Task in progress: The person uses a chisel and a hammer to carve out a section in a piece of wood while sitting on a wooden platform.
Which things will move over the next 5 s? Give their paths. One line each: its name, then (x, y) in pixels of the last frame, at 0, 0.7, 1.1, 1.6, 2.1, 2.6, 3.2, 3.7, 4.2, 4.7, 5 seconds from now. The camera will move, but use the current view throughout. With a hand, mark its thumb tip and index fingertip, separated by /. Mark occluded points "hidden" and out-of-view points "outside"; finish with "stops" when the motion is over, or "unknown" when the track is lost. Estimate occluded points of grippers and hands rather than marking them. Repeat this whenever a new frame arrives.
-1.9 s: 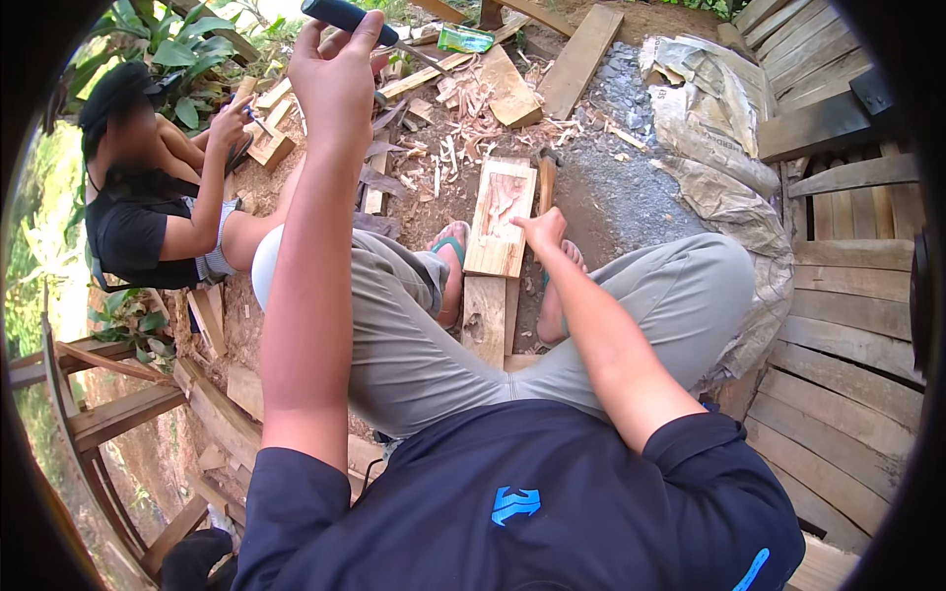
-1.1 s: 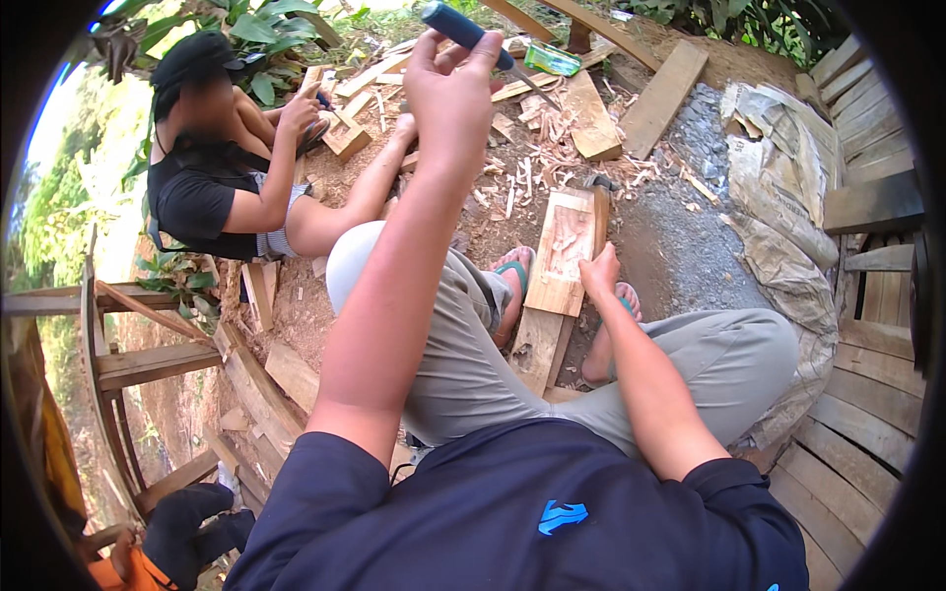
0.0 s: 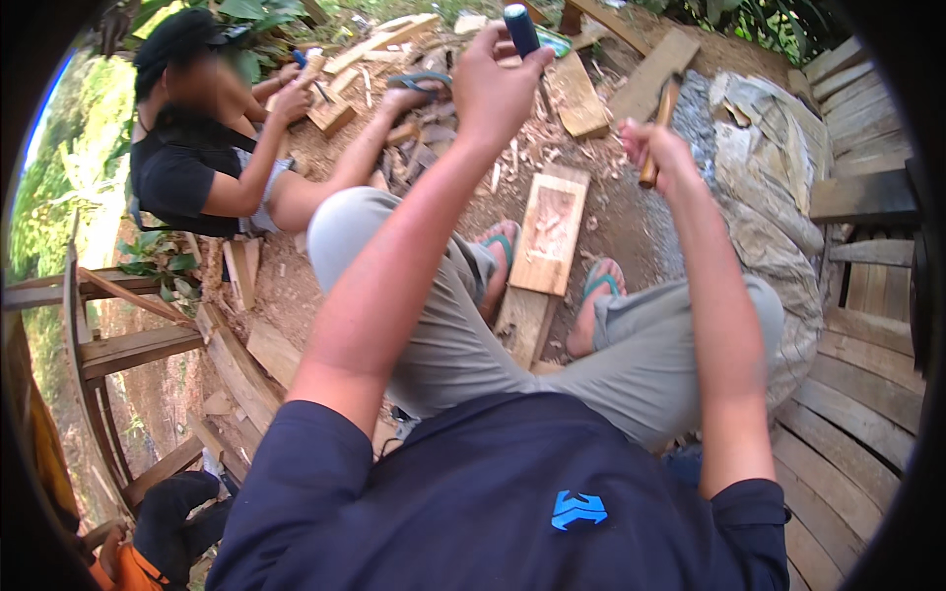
blue-handled chisel: (531, 52) (557, 173) (548, 188) (545, 193) (544, 197) (554, 195) (552, 197) (557, 195) (554, 197) (577, 198) (550, 188)
claw hammer with wooden handle: (661, 126) (704, 168) (713, 174) (700, 168) (638, 146) (641, 134) (661, 138) (715, 124) (686, 136) (680, 129) (682, 152)
left hand: (550, 51)/(524, 37) (567, 180)/(561, 166) (553, 195)/(548, 180) (549, 193)/(538, 178) (556, 191)/(543, 184) (566, 190)/(554, 181) (564, 193)/(553, 184) (570, 194)/(558, 184) (569, 198)/(553, 188) (588, 206)/(575, 191) (562, 194)/(551, 182)
right hand: (626, 121)/(621, 125) (680, 156)/(692, 164) (690, 164)/(704, 169) (676, 178)/(693, 185) (635, 189)/(648, 189) (644, 184)/(657, 178) (650, 183)/(663, 184) (693, 151)/(709, 158) (670, 154)/(686, 167) (673, 172)/(681, 174) (677, 197)/(685, 197)

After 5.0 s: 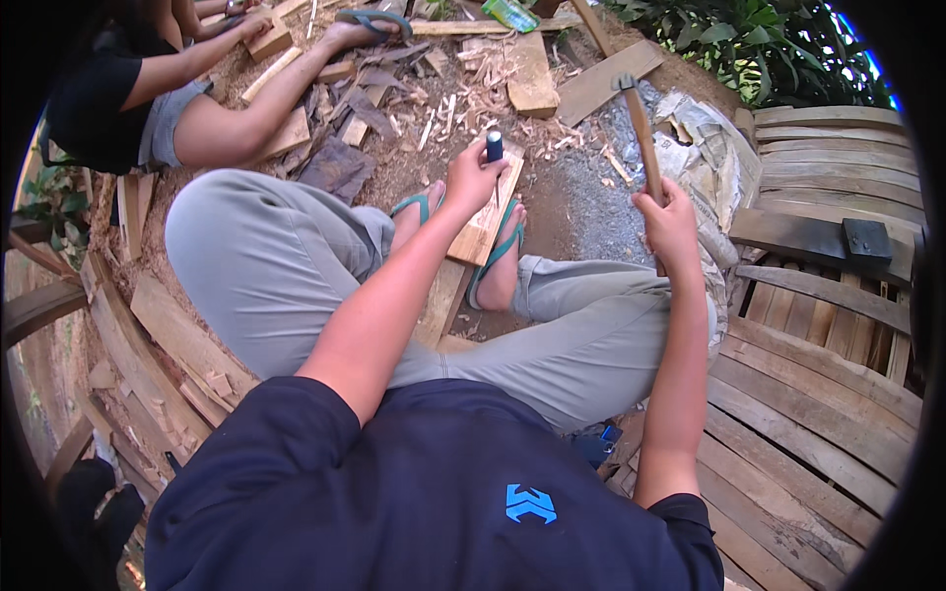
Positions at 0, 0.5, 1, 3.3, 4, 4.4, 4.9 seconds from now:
blue-handled chisel: (494, 155) (503, 154) (503, 154) (529, 180) (486, 154) (500, 158) (512, 166)
claw hammer with wooden handle: (647, 155) (641, 151) (540, 137) (573, 202) (594, 198) (583, 178) (552, 174)
left hand: (507, 163)/(496, 150) (513, 161)/(503, 151) (515, 162)/(504, 149) (535, 198)/(533, 172) (491, 150)/(482, 141) (507, 164)/(500, 155) (514, 178)/(513, 159)
right hand: (636, 195)/(642, 197) (632, 190)/(637, 189) (555, 181)/(571, 156) (583, 240)/(596, 209) (591, 239)/(605, 210) (587, 224)/(603, 191) (566, 218)/(573, 183)

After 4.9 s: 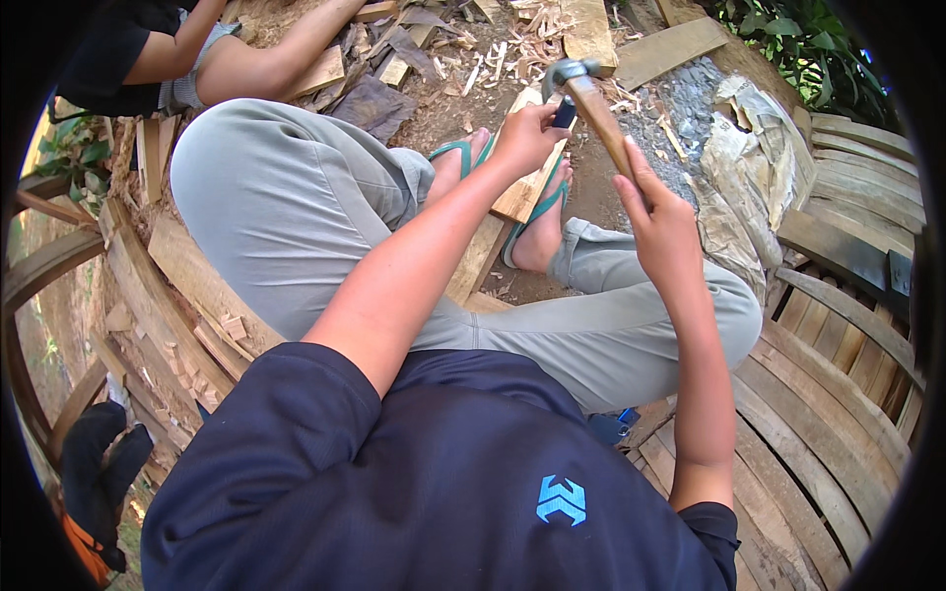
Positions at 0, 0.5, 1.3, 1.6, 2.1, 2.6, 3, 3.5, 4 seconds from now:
blue-handled chisel: (560, 121) (541, 112) (546, 115) (552, 114) (568, 127) (573, 129) (574, 141) (546, 111) (545, 103)
claw hammer with wooden handle: (608, 133) (608, 158) (594, 119) (597, 122) (611, 138) (632, 143) (622, 153) (634, 156) (647, 145)
left hand: (561, 134)/(561, 114) (553, 123)/(547, 107) (555, 122)/(547, 109) (562, 125)/(555, 109) (576, 142)/(570, 120) (579, 146)/(576, 122) (582, 157)/(581, 131) (556, 122)/(548, 107) (552, 102)/(540, 94)
right hand: (620, 184)/(629, 146) (619, 204)/(630, 170) (613, 157)/(618, 123) (616, 166)/(622, 128) (632, 181)/(642, 145) (640, 197)/(654, 161) (634, 201)/(647, 167) (637, 208)/(653, 176) (648, 196)/(665, 167)

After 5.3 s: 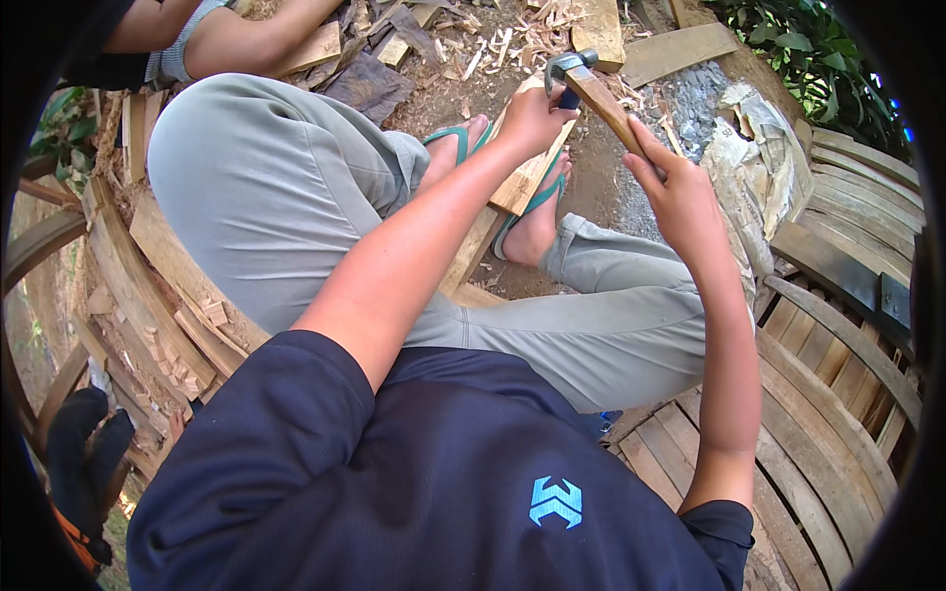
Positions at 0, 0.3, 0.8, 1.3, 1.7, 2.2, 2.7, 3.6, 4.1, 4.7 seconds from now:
blue-handled chisel: (566, 105) (570, 105) (579, 112) (545, 92) (557, 97) (557, 95) (573, 106) (543, 105) (544, 96) (558, 99)
claw hammer with wooden handle: (610, 112) (625, 119) (631, 127) (638, 129) (642, 123) (614, 99) (619, 114) (667, 125) (656, 130) (614, 101)
left hand: (569, 114)/(564, 102) (573, 118)/(569, 102) (580, 132)/(574, 112) (555, 102)/(547, 88) (565, 106)/(557, 95) (567, 109)/(561, 96) (578, 122)/(573, 103) (549, 107)/(542, 95) (548, 98)/(542, 87) (567, 107)/(561, 95)
right hand: (633, 161)/(640, 129) (642, 165)/(649, 130) (648, 172)/(657, 138) (647, 182)/(660, 151) (652, 178)/(663, 146) (633, 145)/(641, 111) (638, 161)/(646, 126) (670, 176)/(684, 147) (659, 179)/(674, 152) (631, 149)/(637, 116)

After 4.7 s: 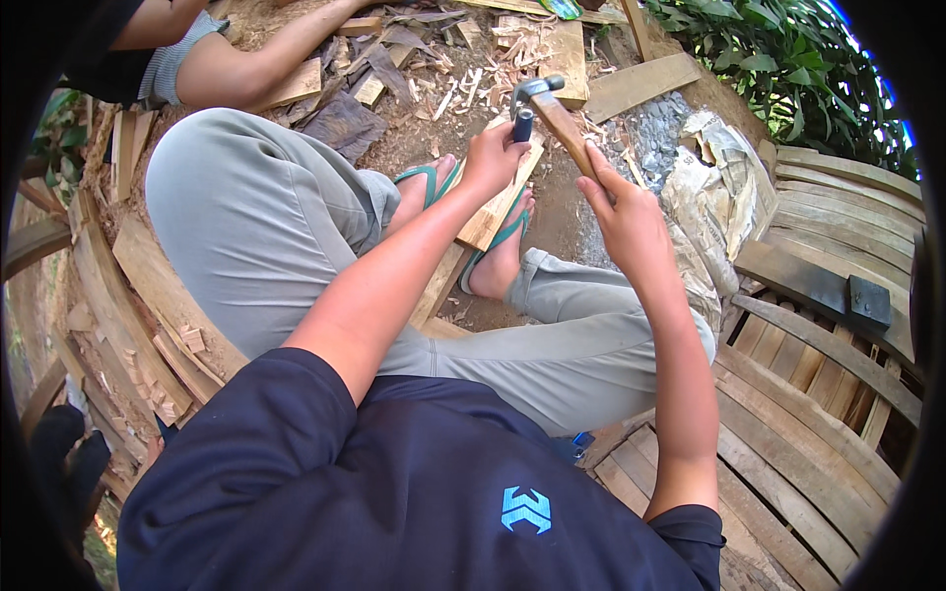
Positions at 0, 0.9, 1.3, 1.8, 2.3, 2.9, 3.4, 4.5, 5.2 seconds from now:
blue-handled chisel: (520, 136) (495, 117) (500, 123) (496, 141) (493, 133) (497, 134) (515, 129) stops
claw hammer with wooden handle: (569, 137) (618, 183) (610, 209) (607, 200) (601, 199) (599, 204) (627, 221) (617, 179) (620, 107)
left hand: (528, 144)/(523, 132) (507, 117)/(494, 107) (513, 129)/(504, 109) (503, 141)/(495, 130) (508, 138)/(495, 119) (509, 135)/(499, 120) (524, 139)/(513, 121) (532, 142)/(520, 126) (530, 122)/(510, 109)
right hand: (584, 182)/(592, 150) (594, 207)/(605, 183) (587, 214)/(595, 222) (580, 207)/(587, 211) (579, 206)/(583, 208) (582, 215)/(584, 216) (609, 235)/(615, 234) (606, 221)/(614, 175) (622, 125)/(621, 98)

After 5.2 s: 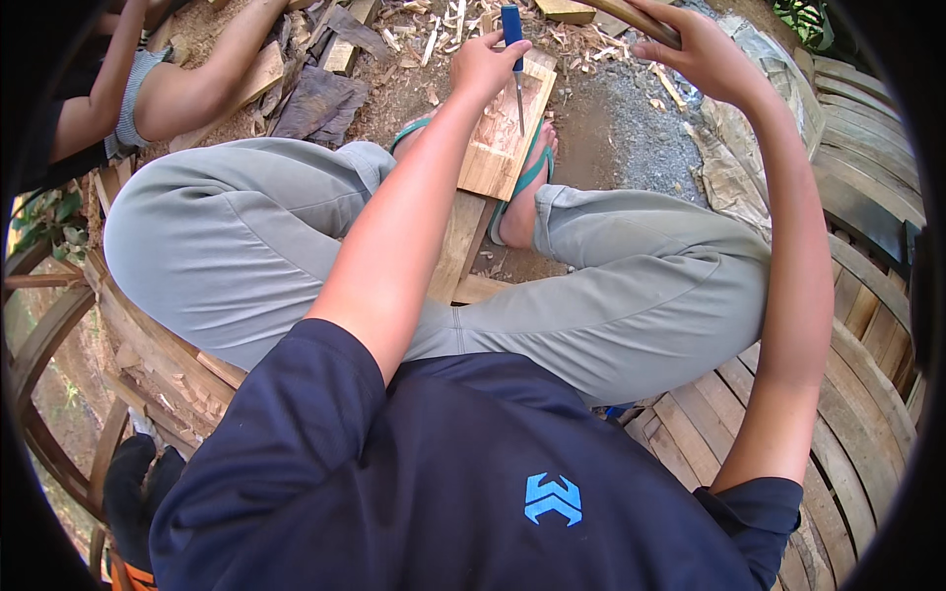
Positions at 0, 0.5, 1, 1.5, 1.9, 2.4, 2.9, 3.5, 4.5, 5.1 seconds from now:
claw hammer with wooden handle: (628, 15) (592, 19) hidden hidden hidden hidden hidden hidden hidden hidden
left hand: (525, 46)/(500, 35) (543, 52)/(520, 41) (523, 40)/(503, 31) (516, 37)/(504, 34) (526, 37)/(508, 36) (529, 41)/(514, 40) (535, 50)/(519, 46) (510, 32)/(498, 36) (521, 35)/(507, 36) (523, 38)/(508, 40)
right hand: (635, 36)/(625, 3) (603, 40)/(589, 18) (617, 27)/(604, 12) (603, 36)/(598, 26) (599, 35)/(597, 29) (598, 11)/(609, 4) (594, 7)/(604, 6) outside/(611, 1) (585, 2)/(591, 6) (578, 6)/(592, 9)

